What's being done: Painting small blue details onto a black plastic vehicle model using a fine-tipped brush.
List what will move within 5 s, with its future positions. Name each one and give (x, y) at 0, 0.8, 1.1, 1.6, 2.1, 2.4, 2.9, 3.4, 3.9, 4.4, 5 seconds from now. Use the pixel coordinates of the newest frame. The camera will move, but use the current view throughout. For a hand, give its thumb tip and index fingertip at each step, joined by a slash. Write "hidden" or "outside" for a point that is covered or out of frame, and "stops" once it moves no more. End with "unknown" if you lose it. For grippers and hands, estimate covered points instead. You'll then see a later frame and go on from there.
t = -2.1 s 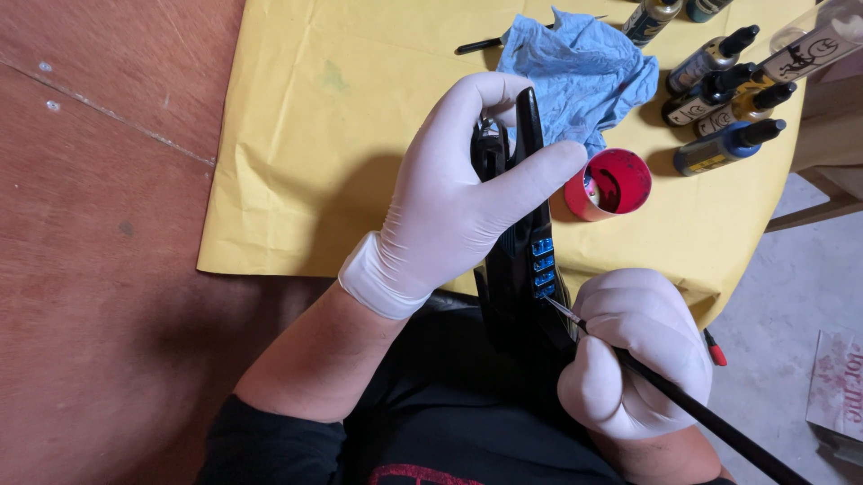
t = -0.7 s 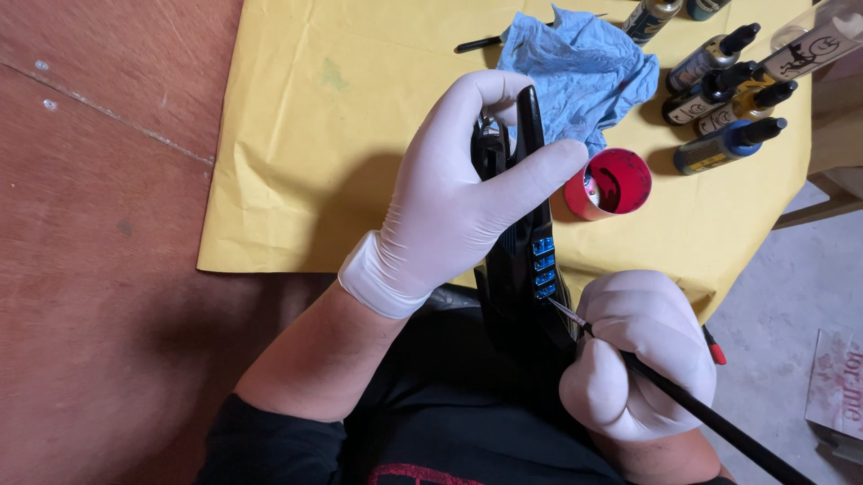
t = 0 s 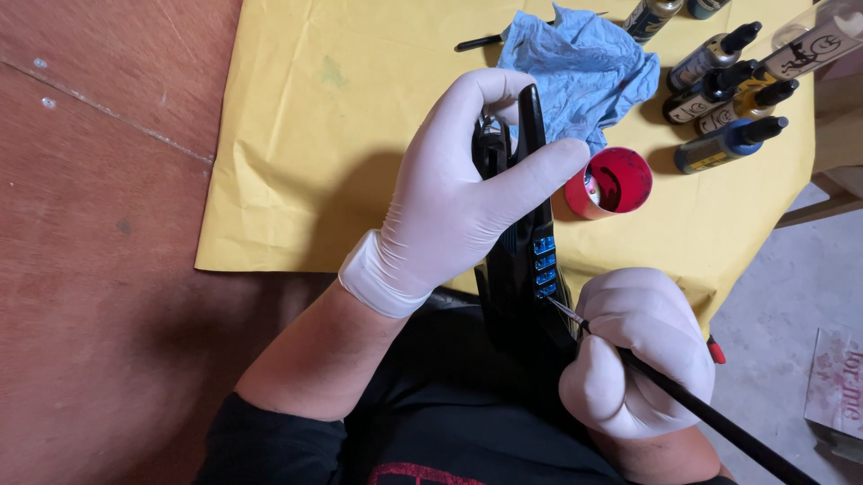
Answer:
glossy black vehicle model with blue details: (527, 263) (526, 261) (527, 261) (526, 262) (527, 262) (526, 262) (526, 262) (527, 262) (527, 261) (504, 253) (502, 216)
long black fine-tipped paintbrush: (685, 396) (683, 388) (682, 389) (681, 391) (680, 392) (677, 394) (677, 394) (677, 395) (696, 396) (785, 275) (691, 195)
left hand: (571, 150)/(534, 92) (571, 148)/(534, 93) (571, 150)/(533, 93) (571, 151)/(534, 94) (571, 150)/(534, 92) (570, 152)/(534, 94) (570, 151)/(534, 92) (570, 153)/(534, 92) (567, 149)/(532, 93) (496, 102)/(483, 76) (499, 65)/(492, 56)
right hand: (599, 327)/(602, 333) (608, 324)/(618, 322) (604, 324)/(610, 321) (598, 322)/(604, 319) (599, 323)/(604, 321) (596, 327)/(605, 326) (600, 326)/(606, 325) (597, 329)/(605, 327) (619, 331)/(632, 332) (717, 256)/(731, 235) (640, 169)/(639, 162)

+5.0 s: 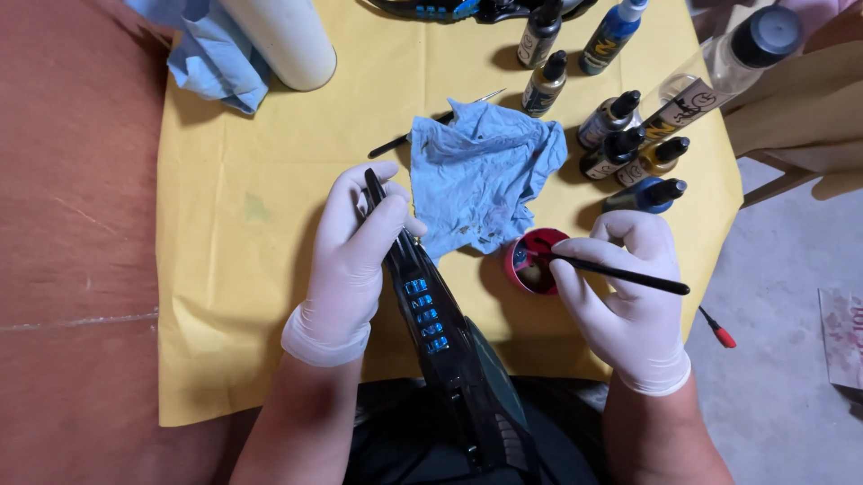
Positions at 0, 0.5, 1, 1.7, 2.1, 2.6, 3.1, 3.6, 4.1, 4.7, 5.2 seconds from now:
glossy black vehicle model with blue details: (438, 330) (437, 330) (420, 358) (415, 374) (417, 375) stops
long black fine-tipped paintbrush: (615, 272) (618, 270) (605, 405) (548, 472) (559, 461) (569, 464) (563, 473) (563, 462) stops
left hand: (398, 193)/(396, 176) (393, 197)/(387, 166) (369, 230)/(353, 173) (383, 258)/(352, 195) (385, 255)/(357, 198) (393, 259)/(365, 202) (397, 255)/(368, 199) stops
right hand: (563, 252)/(560, 246) (565, 250)/(564, 246) (535, 396)/(542, 373) (485, 449)/(492, 432) (495, 435)/(501, 412) (507, 445)/(518, 416) (501, 429)/(514, 419) (502, 420)/(514, 406) (497, 420)/(508, 404) stops

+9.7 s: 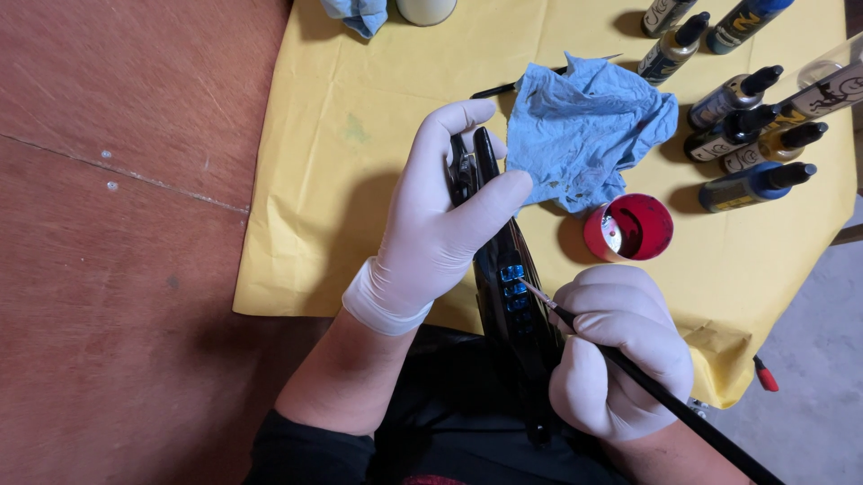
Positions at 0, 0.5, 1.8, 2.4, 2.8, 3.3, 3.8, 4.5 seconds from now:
long black fine-tipped paintbrush: (651, 385) (652, 388) (691, 381) (705, 393) (684, 419) (686, 415) (670, 425) (644, 425)
right hand: (581, 338)/(593, 327) (584, 339)/(595, 331) (619, 338)/(636, 325) (630, 358)/(640, 342) (623, 387)/(631, 373) (623, 391)/(628, 375) (605, 389)/(617, 377) (577, 385)/(585, 373)

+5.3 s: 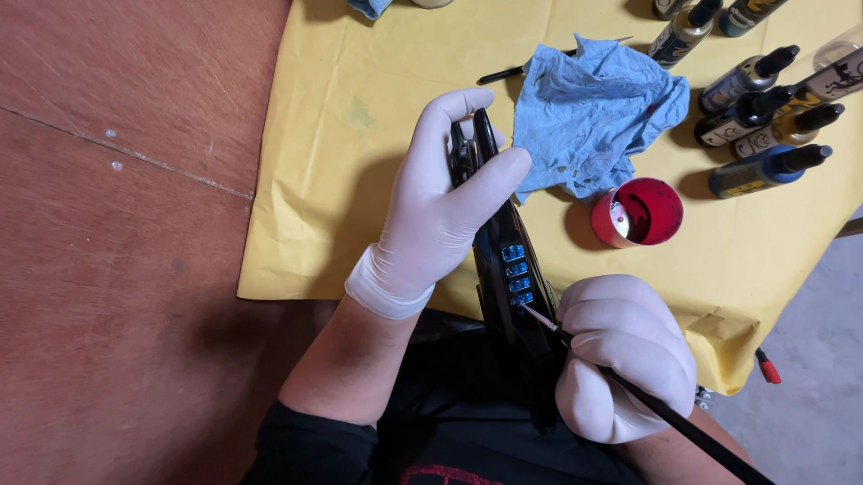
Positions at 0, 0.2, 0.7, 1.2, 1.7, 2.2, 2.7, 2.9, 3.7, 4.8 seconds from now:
glossy black vehicle model with blue details: (514, 283) (514, 282) (514, 282) (512, 282) (512, 282) (513, 283) (514, 283) (514, 283) (515, 282) (497, 229)
long black fine-tipped paintbrush: (647, 400) (647, 399) (646, 399) (645, 400) (645, 398) (645, 398) (647, 400) (646, 399) (650, 400) (757, 307)
left hand: (520, 157)/(493, 103) (520, 156)/(493, 103) (518, 157)/(492, 103) (518, 156)/(491, 104) (519, 157)/(490, 102) (519, 158)/(490, 103) (520, 158)/(493, 104) (520, 157)/(493, 103) (522, 157)/(494, 102) (573, 82)/(574, 13)
right hand: (577, 364)/(586, 345) (577, 363)/(585, 344) (577, 363)/(583, 346) (575, 361)/(581, 345) (576, 358)/(581, 343) (575, 359)/(583, 343) (579, 358)/(587, 346) (576, 359)/(584, 343) (584, 361)/(589, 347) (710, 302)/(724, 285)

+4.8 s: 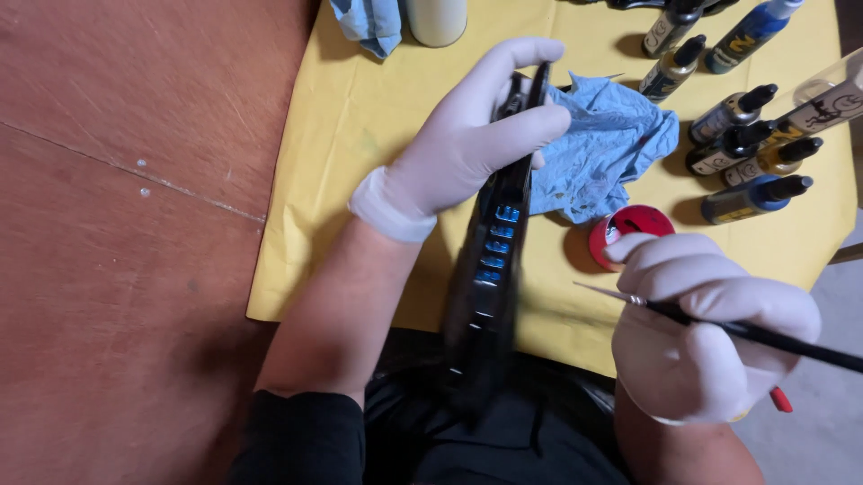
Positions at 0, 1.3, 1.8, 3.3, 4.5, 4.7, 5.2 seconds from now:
glossy black vehicle model with blue details: (494, 252) (437, 273) (437, 277) stops
long black fine-tipped paintbrush: (735, 327) (597, 271) (589, 279) (585, 287) (587, 286) (588, 284) (592, 262)
left hand: (559, 119)/(561, 58) (529, 181)/(544, 164) (529, 189)/(543, 167) (530, 191)/(545, 162) stops
right hand: (692, 322)/(705, 306) (523, 277)/(534, 266) (513, 278)/(521, 269) (502, 278)/(506, 268) (506, 277)/(510, 268) (507, 275)/(513, 268) (526, 266)/(534, 261)

